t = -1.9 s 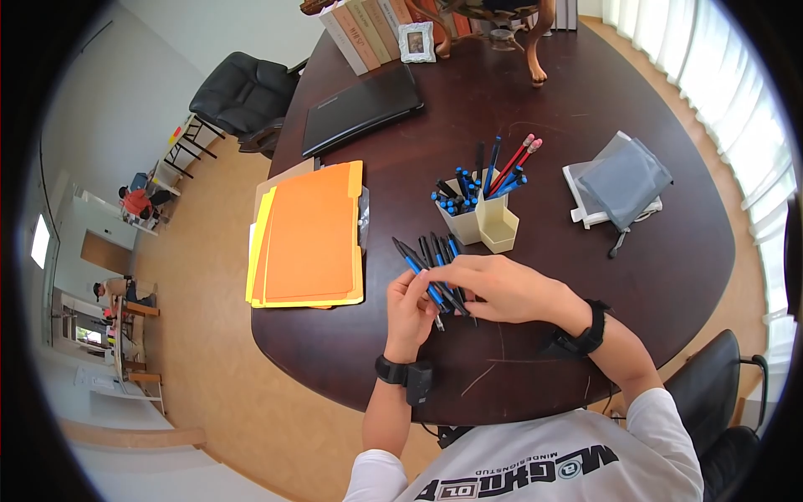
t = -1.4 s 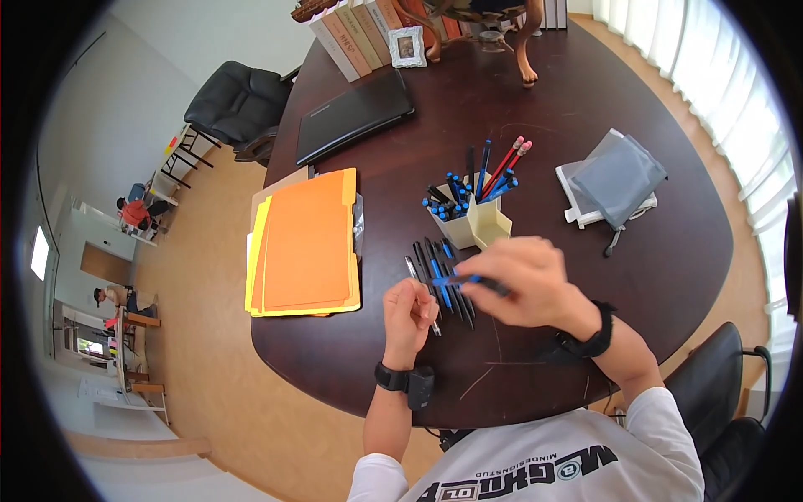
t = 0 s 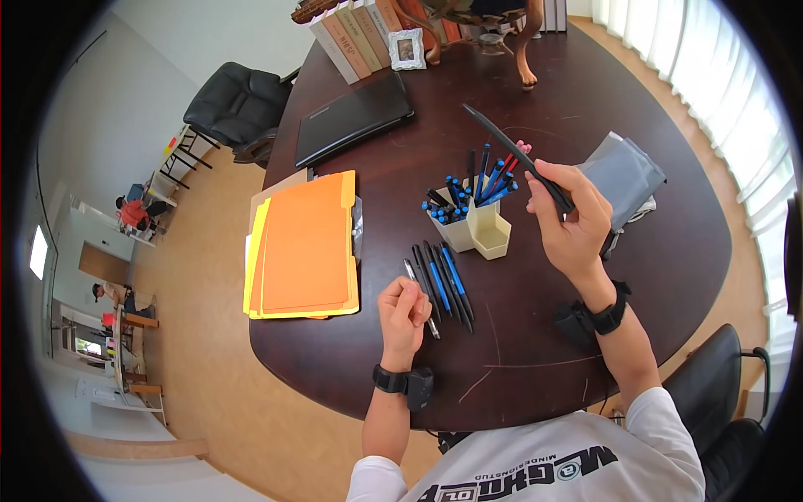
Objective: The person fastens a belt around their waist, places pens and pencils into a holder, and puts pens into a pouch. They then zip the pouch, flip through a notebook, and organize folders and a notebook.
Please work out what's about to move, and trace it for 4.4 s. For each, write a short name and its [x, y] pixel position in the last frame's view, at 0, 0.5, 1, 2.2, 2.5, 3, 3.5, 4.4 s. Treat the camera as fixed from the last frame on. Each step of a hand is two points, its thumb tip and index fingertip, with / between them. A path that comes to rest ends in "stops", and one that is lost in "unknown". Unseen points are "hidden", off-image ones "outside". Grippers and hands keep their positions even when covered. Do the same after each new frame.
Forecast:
bunch of black and blue pens: [521, 157] [520, 159] [523, 172] [504, 189] [493, 189] hidden hidden hidden
right hand: [533, 183]/[538, 165] [527, 179]/[534, 166] [526, 183]/[532, 172] [504, 197]/[507, 183] [500, 196]/[506, 177] [492, 214]/[481, 176] [496, 211]/[490, 191] [502, 229]/[509, 225]

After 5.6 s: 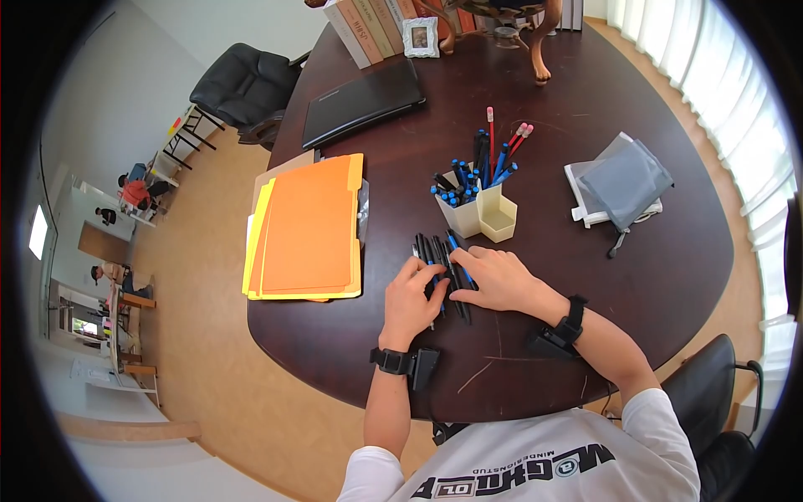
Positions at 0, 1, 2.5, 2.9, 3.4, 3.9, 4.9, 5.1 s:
blue and black pens: [459, 257] [463, 256] [541, 175] [529, 177] [499, 169] [499, 169] hidden hidden
black pen: hidden [442, 259] [410, 241] [412, 240] [413, 241] [414, 242] [519, 163] [499, 162]
left hand: [445, 281]/[440, 273] [450, 282]/[437, 285] [417, 261]/[421, 270] [420, 262]/[422, 272] [421, 263]/[423, 272] [426, 267]/[425, 272] [438, 278]/[436, 282] [438, 278]/[436, 282]
right hand: [457, 295]/[461, 263] [476, 273]/[483, 262] [517, 173]/[513, 160] [508, 186]/[510, 170] [512, 189]/[518, 141] [504, 202]/[505, 164] [531, 175]/[531, 141] [521, 183]/[525, 134]

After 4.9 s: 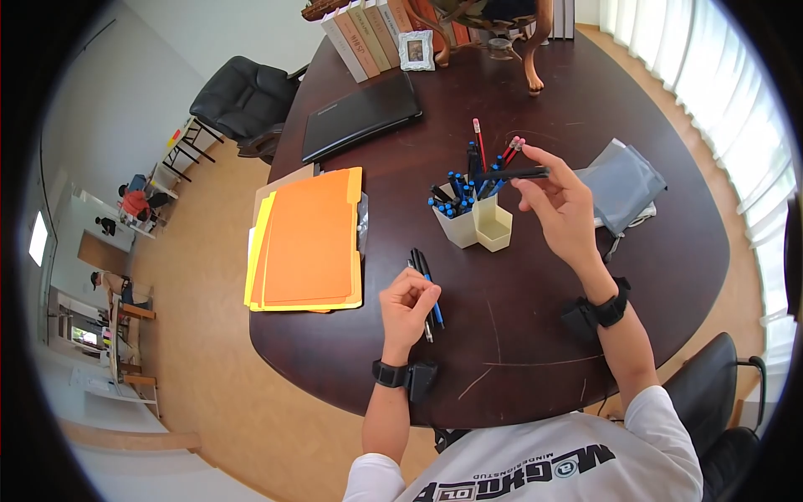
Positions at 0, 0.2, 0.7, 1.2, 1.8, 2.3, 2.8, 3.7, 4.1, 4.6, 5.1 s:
black pen: [512, 173] [493, 173] hidden hidden hidden hidden hidden hidden hidden hidden hidden
blue mechanical pencil: [433, 291] [433, 291] [433, 291] [433, 291] [453, 317] [453, 265] [458, 266] [542, 176] [550, 185] [518, 208] [515, 212]
black pen: [418, 264] [418, 264] [418, 264] [418, 264] [425, 274] [411, 260] [452, 275] [533, 174] [538, 185] [508, 207] [500, 199]
left hand: [437, 287]/[435, 291] [437, 287]/[435, 291] [405, 277]/[395, 280] [428, 288]/[413, 283] [433, 286]/[420, 293] [425, 282]/[418, 283] [459, 304]/[450, 300] unknown
right hand: [524, 185]/[524, 152] [515, 193]/[517, 145] [512, 197]/[508, 171] [473, 272]/[465, 259] [461, 314]/[455, 310] [456, 280]/[444, 238] [454, 271]/[450, 251] [536, 173]/[547, 157] [544, 175]/[556, 164] [520, 202]/[519, 179] [521, 204]/[529, 176]

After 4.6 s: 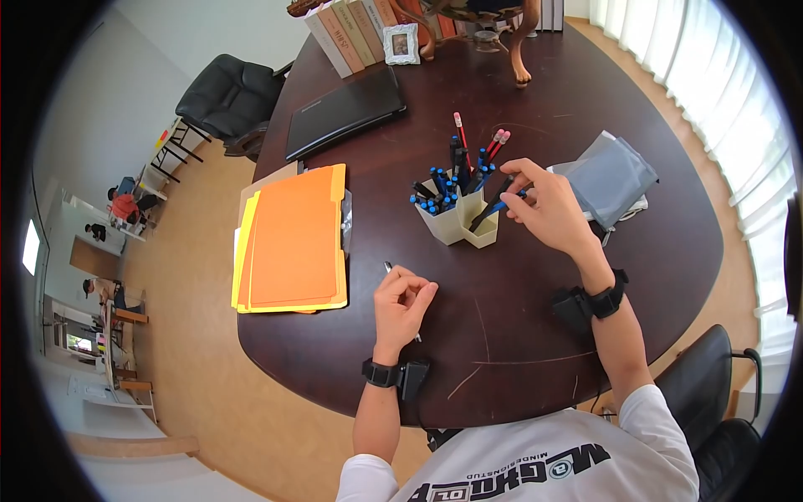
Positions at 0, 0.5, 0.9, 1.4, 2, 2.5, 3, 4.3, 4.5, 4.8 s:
right hand: [506, 198]/[505, 174] [507, 200]/[515, 170] [498, 209]/[510, 165] [488, 237]/[491, 221] [485, 240]/[492, 234] [483, 249]/[482, 215] [481, 250]/[475, 213] stops

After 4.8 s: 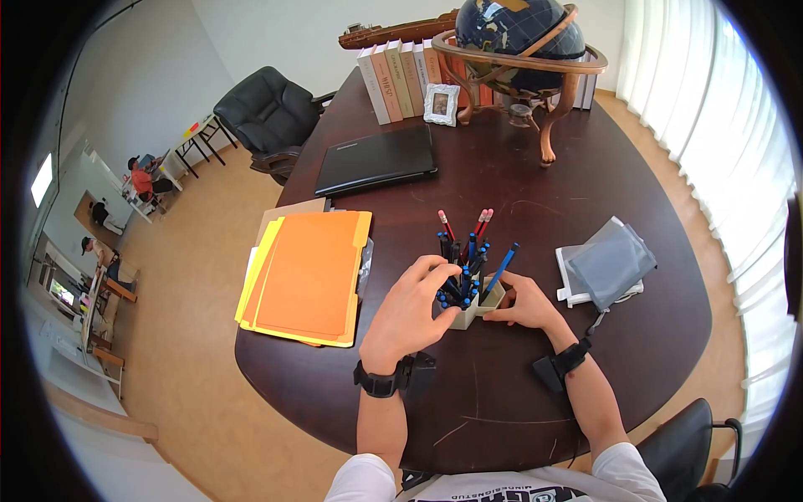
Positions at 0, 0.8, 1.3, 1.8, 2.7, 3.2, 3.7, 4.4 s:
clear pen with black grip: [414, 380] [414, 380] [414, 380] [414, 380] [414, 380] [414, 380] [414, 380] [421, 364]
cream pen holder: [474, 305] [474, 305] [474, 305] [474, 305] [474, 305] [474, 305] [458, 282] [455, 278]
left hand: [453, 307]/[455, 272] [439, 289]/[446, 269] [425, 277]/[446, 245] [433, 273]/[440, 259] [440, 246]/[442, 244] [437, 251]/[433, 241] [388, 269]/[380, 272] [425, 384]/[415, 380]
right hand: [487, 318]/[486, 284] [487, 317]/[485, 281] [487, 317]/[485, 281] [488, 317]/[485, 281] [486, 315]/[484, 280] [480, 317]/[490, 285] [473, 319]/[498, 296] [486, 325]/[499, 315]

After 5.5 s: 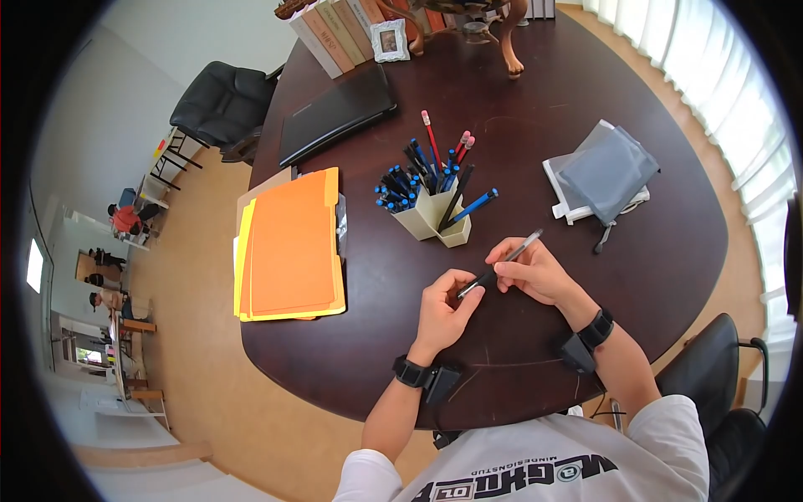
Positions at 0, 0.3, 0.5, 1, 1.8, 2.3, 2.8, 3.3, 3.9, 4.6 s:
clear pen with black grip: [499, 264] [501, 264] [501, 264] [415, 245] [436, 237] [437, 238] [442, 235] [433, 229] stops
dark grey mesh pouch: [607, 172] [607, 172] [607, 172] [607, 172] [607, 172] [607, 172] [560, 190] [530, 204] [508, 286] [508, 283]
left hand: [480, 288]/[476, 284] [481, 289]/[477, 285] [482, 289]/[478, 285] [396, 266]/[390, 263] [437, 258]/[425, 249] [441, 259]/[432, 251] [468, 232]/[392, 205] [470, 266]/[448, 265] [512, 300]/[510, 290] [512, 294]/[511, 282]
right hand: [498, 266]/[492, 262] [497, 268]/[492, 265] [497, 268]/[492, 265] [491, 279]/[480, 257] [578, 236]/[582, 237] [621, 199]/[623, 205] [577, 213]/[585, 217] [565, 225]/[568, 226] [524, 320]/[529, 306] [540, 281]/[552, 255]

